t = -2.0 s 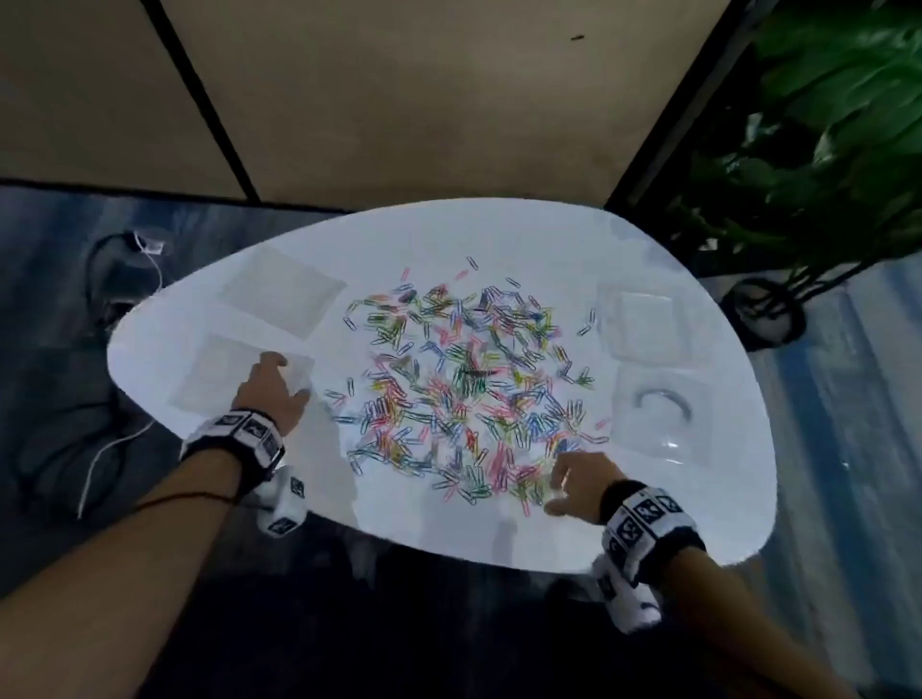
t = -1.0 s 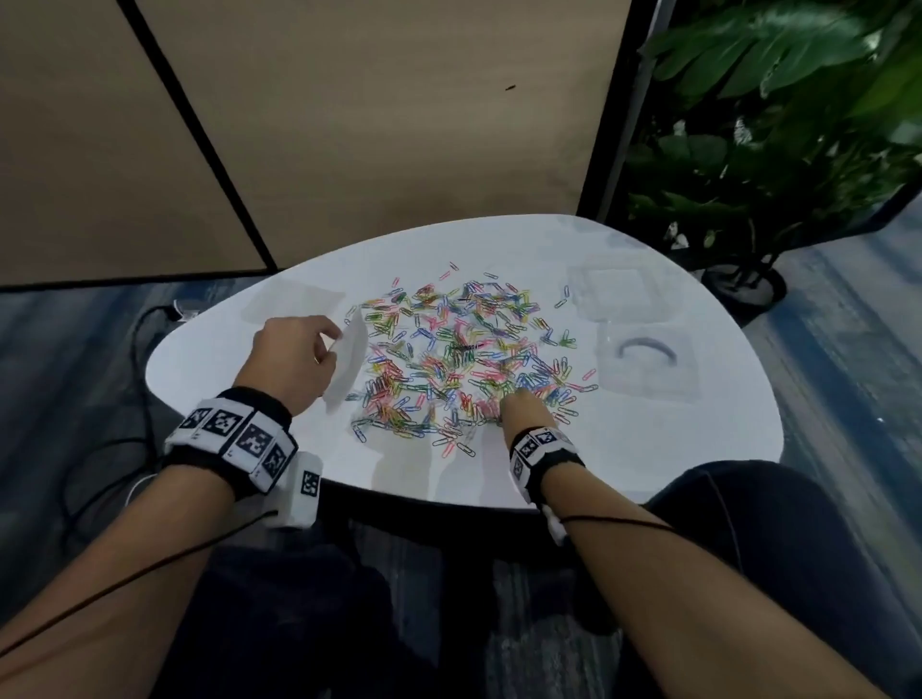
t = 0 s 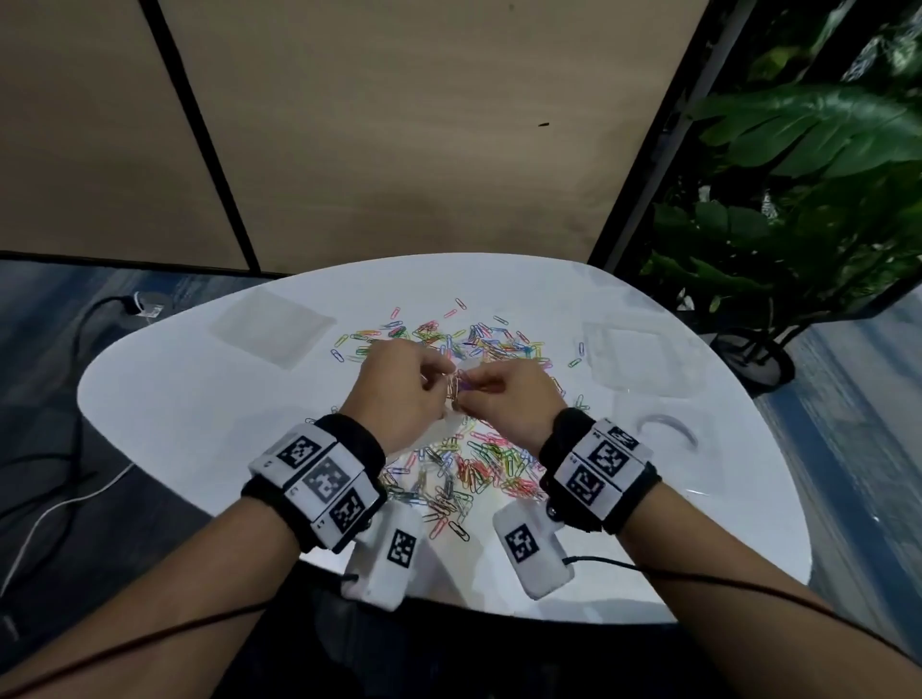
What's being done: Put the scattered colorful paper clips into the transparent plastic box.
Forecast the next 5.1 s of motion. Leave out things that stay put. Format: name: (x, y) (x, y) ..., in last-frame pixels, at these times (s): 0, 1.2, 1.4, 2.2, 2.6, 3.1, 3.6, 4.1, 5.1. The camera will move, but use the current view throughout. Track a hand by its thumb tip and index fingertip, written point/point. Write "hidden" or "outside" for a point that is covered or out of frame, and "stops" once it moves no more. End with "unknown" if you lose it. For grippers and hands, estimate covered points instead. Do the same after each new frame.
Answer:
small clear plastic bag: (436, 429) (379, 385) (379, 415) (424, 452) (429, 448) (412, 404) (387, 412) (414, 419) (410, 412)
pinch of colorful paper clips: hidden (516, 464) (528, 452) (446, 406) (441, 403) hidden hidden hidden hidden
pinch of colorful paper clips: hidden hidden hidden hidden hidden hidden (496, 452) (528, 439) hidden
left hand: (438, 374)/(449, 370) (365, 342)/(383, 330) (378, 363)/(389, 353) (437, 391)/(440, 391) (431, 385)/(440, 384) (402, 359)/(409, 363) (380, 362)/(385, 362) (406, 372)/(413, 375) (391, 355)/(400, 356)
right hand: (462, 400)/(455, 391) (529, 477)/(520, 479) (532, 450)/(532, 447) (449, 411)/(444, 402) (455, 405)/(437, 401) (532, 550)/(556, 452) (505, 487)/(487, 451) (527, 436)/(531, 444) (493, 471)/(501, 436)

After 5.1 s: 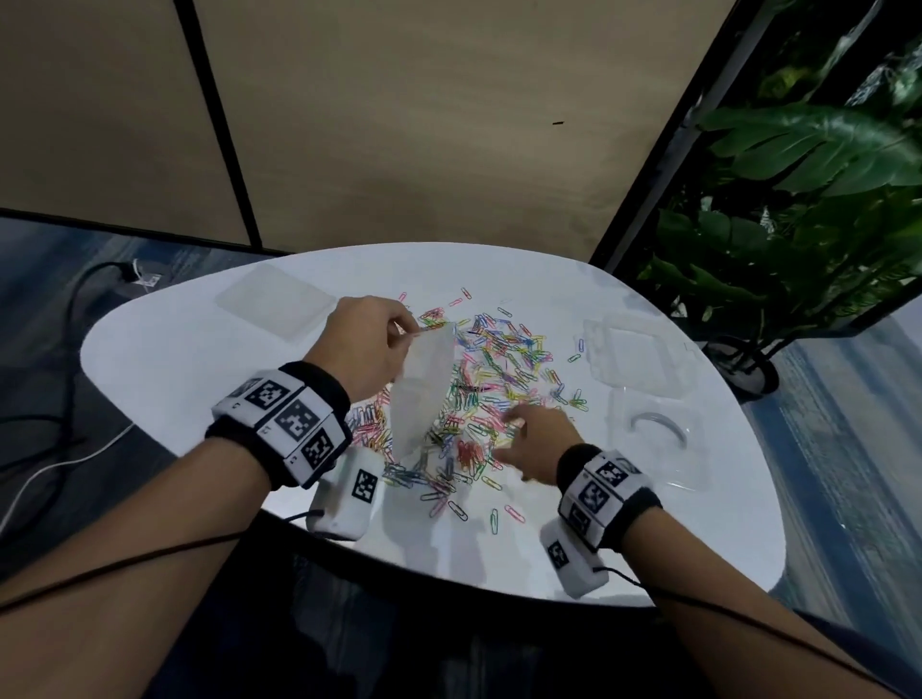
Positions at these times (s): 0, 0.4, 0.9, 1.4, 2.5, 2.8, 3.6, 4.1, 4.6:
small clear plastic bag: (424, 389) (346, 400) (362, 419) (379, 423) (373, 391) (369, 395) (372, 403) (365, 431) (370, 439)
pinch of colorful paper clips: hidden (474, 467) (481, 450) (406, 369) hidden hidden hidden hidden hidden
pinch of colorful paper clips: hidden hidden hidden hidden hidden (457, 466) (439, 358) (393, 374) (387, 380)
left hand: (407, 333)/(415, 336) (344, 350)/(344, 354) (365, 364)/(370, 371) (381, 363)/(380, 394) (363, 336)/(384, 351) (358, 341)/(380, 347) (369, 349)/(386, 361) (373, 354)/(392, 372) (377, 357)/(399, 370)
right hand: (495, 453)/(503, 421) (463, 490)/(480, 438) (482, 452)/(483, 460) (412, 375)/(407, 370) (464, 517)/(506, 436) (435, 498)/(457, 445) (450, 368)/(441, 368) (391, 393)/(392, 382) (398, 397)/(385, 409)

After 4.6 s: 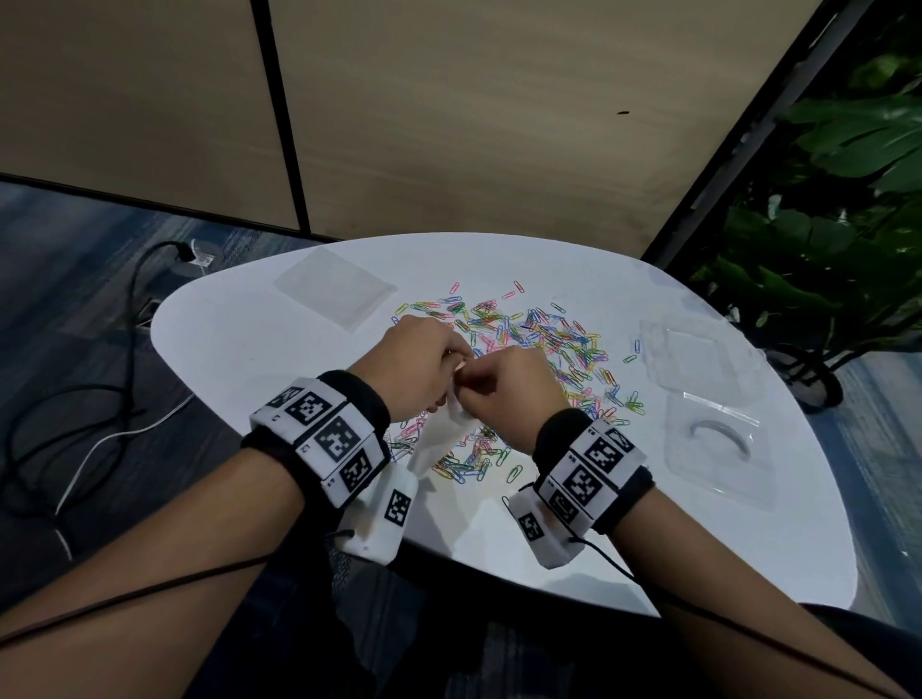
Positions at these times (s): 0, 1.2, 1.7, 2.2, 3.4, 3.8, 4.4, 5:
small clear plastic bag: (439, 429) (343, 404) (354, 399) (362, 418) (307, 376) (336, 387) (354, 411) (361, 409)
pinch of colorful paper clips: hidden (483, 425) (485, 396) (366, 367) hidden hidden hidden hidden
pinch of colorful paper clips: hidden hidden hidden hidden hidden (419, 404) (377, 364) (370, 366)
left hand: (450, 346)/(470, 361) (337, 351)/(357, 359) (351, 353)/(367, 363) (354, 352)/(374, 363) (279, 338)/(303, 336) (323, 350)/(342, 351) (352, 352)/(373, 369) (353, 356)/(379, 369)
right hand: (469, 389)/(454, 400) (488, 449)/(480, 446) (486, 403)/(486, 396) (367, 376)/(363, 373) (381, 460)/(370, 412) (421, 411)/(415, 416) (374, 363)/(371, 366) (375, 373)/(368, 371)

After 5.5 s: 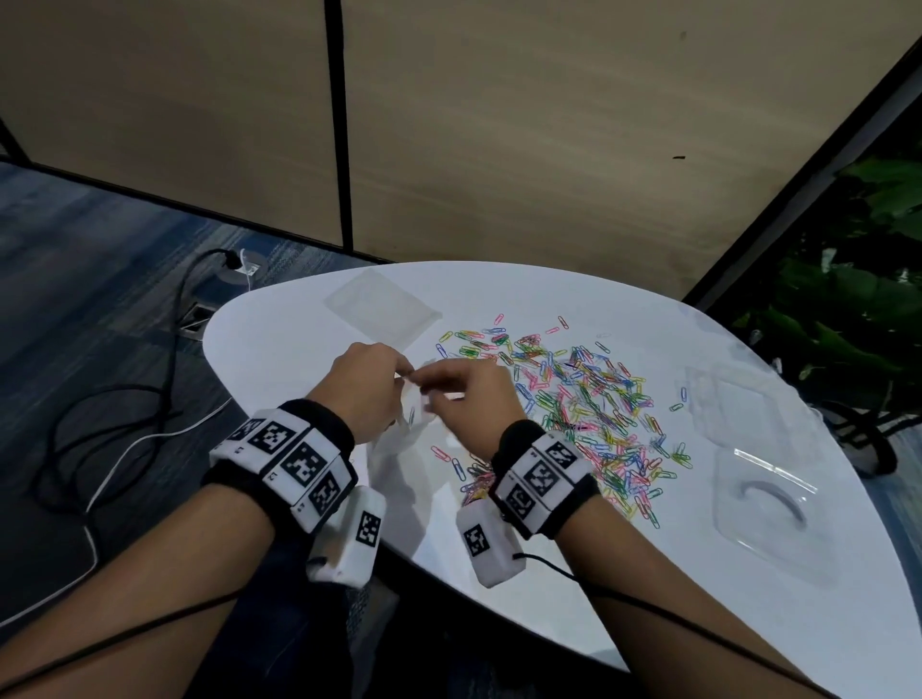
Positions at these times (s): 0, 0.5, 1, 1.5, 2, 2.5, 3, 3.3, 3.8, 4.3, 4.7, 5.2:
small clear plastic bag: (403, 422) (400, 413) (409, 416) (416, 434) (410, 442) (401, 416) (406, 421) (413, 421) (436, 426) (433, 447) (435, 426) (430, 426)
pinch of colorful paper clips: hidden hidden (509, 437) (432, 394) (431, 404) hidden hidden hidden hidden hidden hidden hidden
pinch of colorful paper clips: hidden hidden hidden hidden hidden hidden (504, 470) (518, 465) (466, 393) hidden hidden hidden
left hand: (394, 375)/(415, 378) (386, 373)/(404, 374) (400, 377)/(415, 377) (414, 390)/(433, 394) (411, 386)/(431, 398) (379, 386)/(401, 388) (384, 389)/(401, 399) (393, 397)/(419, 400) (415, 403)/(438, 415) (433, 418)/(436, 402) (409, 401)/(420, 398) (405, 402)/(416, 397)
right hand: (442, 394)/(414, 381) (473, 492)/(453, 458) (508, 441)/(505, 431) (435, 407)/(435, 392) (423, 409)/(420, 398) (482, 399)/(444, 403) (508, 503)/(494, 474) (522, 468)/(510, 470) (461, 410)/(461, 396) (445, 433)/(442, 407) (463, 407)/(448, 402) (550, 529)/(520, 480)

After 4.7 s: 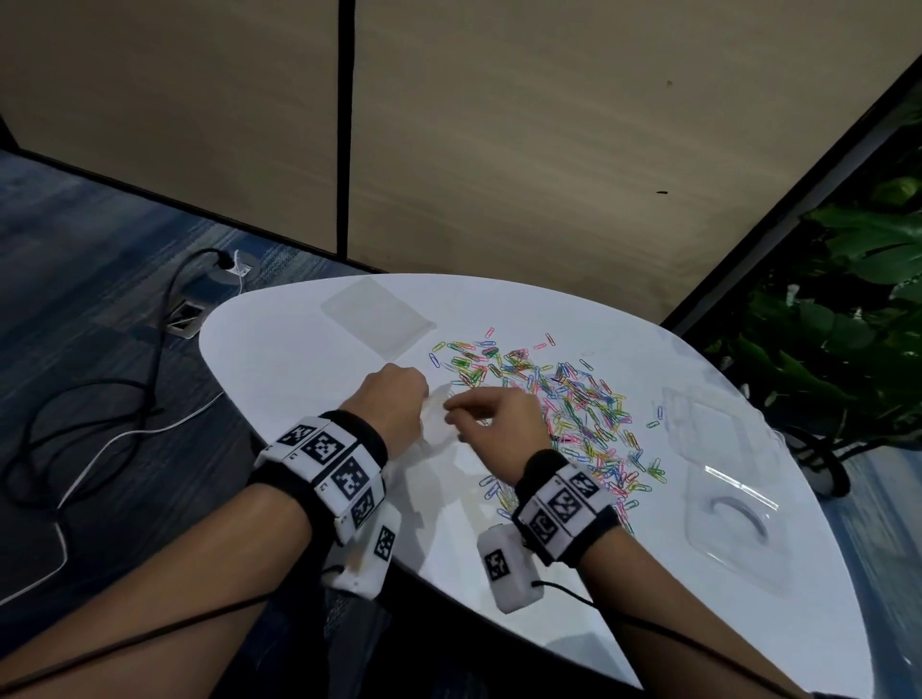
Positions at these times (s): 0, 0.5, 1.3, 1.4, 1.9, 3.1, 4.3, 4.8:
small clear plastic bag: (431, 429) (426, 429) (460, 445) (463, 445) (448, 461) (464, 444) (465, 467) (459, 449)
pinch of colorful paper clips: hidden hidden (516, 419) (491, 418) (460, 429) hidden hidden hidden
pinch of colorful paper clips: hidden hidden hidden hidden hidden (552, 483) (479, 430) hidden
left hand: (407, 404)/(417, 403) (404, 405)/(413, 402) (434, 425)/(457, 429) (441, 425)/(464, 430) (444, 424)/(464, 433) (443, 424)/(462, 423) (464, 416)/(483, 418) (446, 406)/(462, 403)
right hand: (458, 412)/(445, 407) (533, 536)/(506, 487) (525, 416)/(517, 414) (501, 417)/(494, 414) (477, 443)/(453, 431) (561, 485)/(561, 493) (486, 443)/(475, 444) (560, 476)/(559, 448)

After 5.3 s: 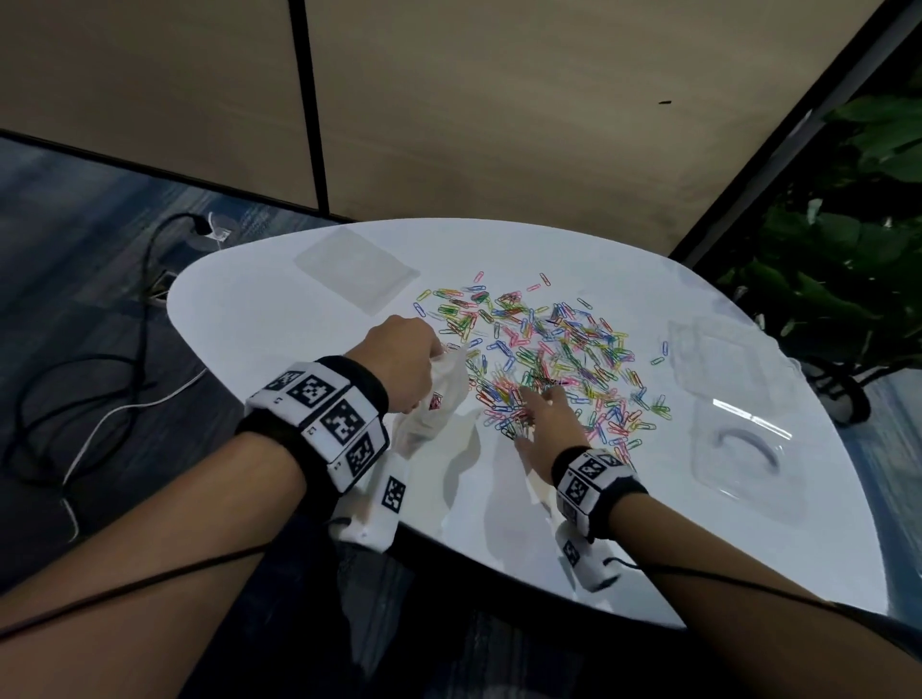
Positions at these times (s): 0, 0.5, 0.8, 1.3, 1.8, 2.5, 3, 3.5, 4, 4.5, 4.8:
small clear plastic bag: (436, 398) (436, 399) (449, 399) (448, 413) (431, 393) (426, 394) (440, 395) (432, 388) (405, 392) (411, 392) (416, 389)
pinch of colorful paper clips: (524, 411) (536, 407) (515, 365) hidden hidden hidden hidden hidden hidden hidden hidden
pinch of colorful paper clips: hidden hidden hidden hidden hidden (529, 393) (497, 349) hidden hidden hidden hidden
pinch of colorful paper clips: hidden hidden hidden hidden hidden hidden hidden hidden (505, 397) (500, 387) (538, 379)
left hand: (413, 365)/(438, 352) (412, 369)/(440, 364) (427, 372)/(451, 369) (443, 382)/(464, 366) (409, 356)/(432, 346) (403, 362)/(428, 353) (423, 357)/(444, 349) (411, 349)/(434, 344) (376, 341)/(398, 346) (392, 343)/(410, 346) (395, 342)/(416, 347)
right hand: (524, 435)/(521, 390) (536, 408)/(535, 409) (523, 365)/(514, 361) (485, 409)/(463, 384) (540, 471)/(556, 408) (528, 396)/(530, 410) (509, 343)/(498, 345) (499, 366)/(485, 355) (486, 416)/(514, 379) (518, 390)/(513, 393) (537, 378)/(536, 383)

